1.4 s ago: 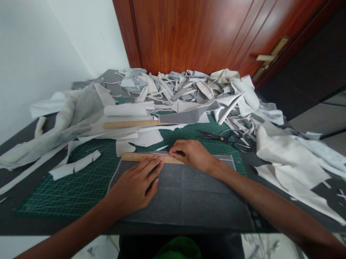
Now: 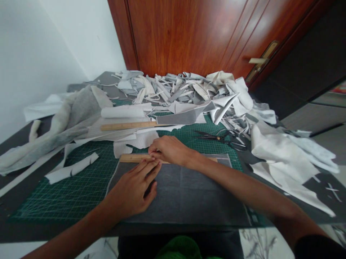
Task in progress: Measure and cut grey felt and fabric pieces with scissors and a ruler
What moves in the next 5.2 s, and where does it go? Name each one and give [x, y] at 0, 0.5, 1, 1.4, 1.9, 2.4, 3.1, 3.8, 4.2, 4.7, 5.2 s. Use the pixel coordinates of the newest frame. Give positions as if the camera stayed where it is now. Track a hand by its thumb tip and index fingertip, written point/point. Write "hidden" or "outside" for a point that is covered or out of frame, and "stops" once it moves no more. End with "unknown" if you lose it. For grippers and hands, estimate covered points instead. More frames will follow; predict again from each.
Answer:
wooden ruler: [168, 160] [167, 159] [161, 150] [156, 138] [148, 126] stops
pink tailor's chalk: [180, 141] [194, 135] stops
black tailor's scissors: [218, 137] [218, 137] [218, 137] [218, 137] [219, 136] [222, 137] [263, 156] [244, 158] [226, 153] [227, 156] [228, 156]
grey fabric sheet: [173, 189] [173, 189] [173, 189] [173, 189] [173, 189] [173, 189] [173, 189] [170, 183] [158, 186] [165, 184] [164, 187]
left hand: [155, 181]/[161, 166] [159, 170]/[164, 162] [161, 151]/[159, 149] [153, 133]/[157, 136] [150, 117]/[149, 120] [208, 156]/[207, 150] [211, 160]/[212, 150] [218, 152]/[213, 155] [208, 149]/[204, 152] [219, 153]/[212, 155] [219, 153]/[213, 156]
right hand: [152, 154]/[153, 158] [211, 136]/[205, 137] [239, 140]/[235, 137] [236, 144]/[233, 136] [234, 142]/[229, 132] [239, 144]/[236, 137] [279, 162]/[272, 156] [259, 162]/[252, 153] [241, 158]/[238, 151] [243, 160]/[240, 155] [243, 161]/[243, 157]

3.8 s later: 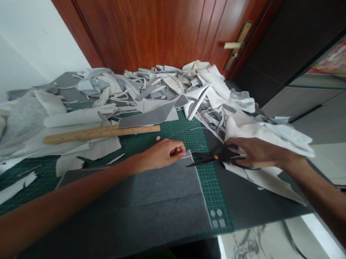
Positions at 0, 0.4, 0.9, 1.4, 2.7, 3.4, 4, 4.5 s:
black tailor's scissors: [216, 157] [196, 155] [198, 157] [198, 158] [199, 158] [198, 159] [198, 160] [196, 161]
grey fabric sheet: [127, 200] [109, 207] [119, 203] [118, 206] [119, 208] stops
left hand: [185, 154]/[181, 158] [173, 153]/[170, 157] [186, 156]/[179, 159] [185, 157]/[180, 160] stops
right hand: [232, 160]/[226, 150] [213, 158]/[211, 150] [216, 160]/[213, 153] [215, 160]/[216, 155] [214, 160]/[219, 156] [214, 160]/[221, 156] [213, 160]/[223, 157] [213, 163]/[220, 160]

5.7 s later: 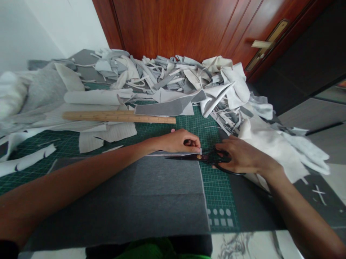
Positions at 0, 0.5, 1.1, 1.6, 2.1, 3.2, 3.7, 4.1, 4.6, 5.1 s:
black tailor's scissors: [200, 157] [199, 158] [200, 159] [201, 159] [201, 160] [188, 156] stops
left hand: [201, 153]/[196, 154] [201, 152]/[197, 153] [202, 151]/[197, 152] [201, 151]/[197, 152] [202, 149]/[197, 150] [203, 147]/[198, 149] [201, 144]/[197, 146] [200, 140]/[196, 142] stops
right hand: [216, 163]/[222, 159] [215, 163]/[221, 159] [215, 164]/[223, 160] [217, 164]/[226, 163] [217, 164]/[228, 164] [204, 162]/[210, 157] [203, 158]/[208, 153] [204, 158]/[210, 153] [203, 158]/[212, 154] [203, 158]/[214, 156]

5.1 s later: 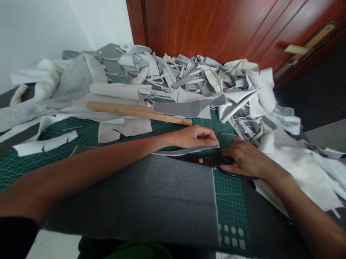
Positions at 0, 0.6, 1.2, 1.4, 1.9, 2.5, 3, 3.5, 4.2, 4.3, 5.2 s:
black tailor's scissors: [201, 160] [198, 160] [190, 158] [191, 157] [191, 156] [189, 156] [190, 156] [191, 156] [188, 157] [187, 157] [181, 155]
left hand: [219, 146]/[214, 147] [223, 154]/[216, 154] [228, 156]/[222, 156] [226, 154]/[219, 154] [225, 156]/[219, 154] [228, 148]/[220, 148] [229, 142]/[221, 142] [232, 129]/[220, 128] [235, 119]/[223, 121] [235, 121]/[223, 123] [236, 129]/[222, 129]
right hand: [216, 166]/[229, 165] [214, 169]/[225, 167] [207, 168]/[203, 159] [207, 167]/[204, 159] [208, 167]/[206, 160] [208, 163]/[205, 155] [209, 162]/[212, 156] [208, 161]/[219, 158] [206, 164]/[215, 161] [205, 165]/[214, 163] [198, 163]/[207, 162]

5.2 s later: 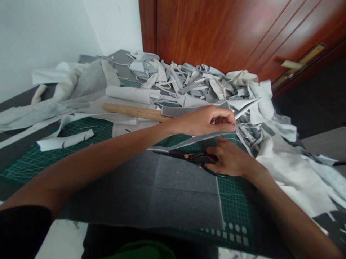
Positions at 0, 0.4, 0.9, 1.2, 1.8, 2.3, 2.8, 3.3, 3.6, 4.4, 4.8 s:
black tailor's scissors: [187, 156] [188, 156] [188, 156] [189, 157] [180, 155] [180, 155] [181, 155] [182, 156] [175, 155] [171, 152] [168, 151]
grey fabric sheet: [154, 185] [155, 184] [154, 184] [155, 184] [153, 185] [152, 185] [152, 184] [153, 185] [152, 185] [152, 183] [147, 180]
left hand: [243, 133]/[230, 132] [239, 134]/[228, 133] [240, 131]/[229, 131] [243, 128]/[230, 129] [243, 131]/[232, 131] [243, 132]/[233, 133] [243, 130]/[233, 131] [242, 125]/[233, 127] [247, 129]/[235, 130] [240, 135]/[229, 136] [209, 136]/[210, 137]
right hand: [204, 164]/[212, 163] [205, 164]/[213, 163] [204, 163]/[216, 164] [205, 164]/[217, 165] [198, 162]/[209, 161] [198, 163]/[206, 162] [197, 163]/[209, 163] [198, 164]/[211, 163] [193, 162]/[203, 160] [189, 160]/[195, 154] [186, 161]/[194, 157]

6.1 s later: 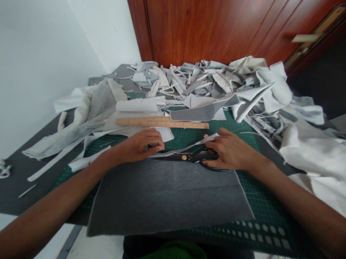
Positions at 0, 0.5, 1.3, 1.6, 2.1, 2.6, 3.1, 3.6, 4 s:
left hand: [163, 148]/[163, 153] [165, 153]/[161, 156] [166, 151]/[162, 155] [167, 151]/[163, 155] stops

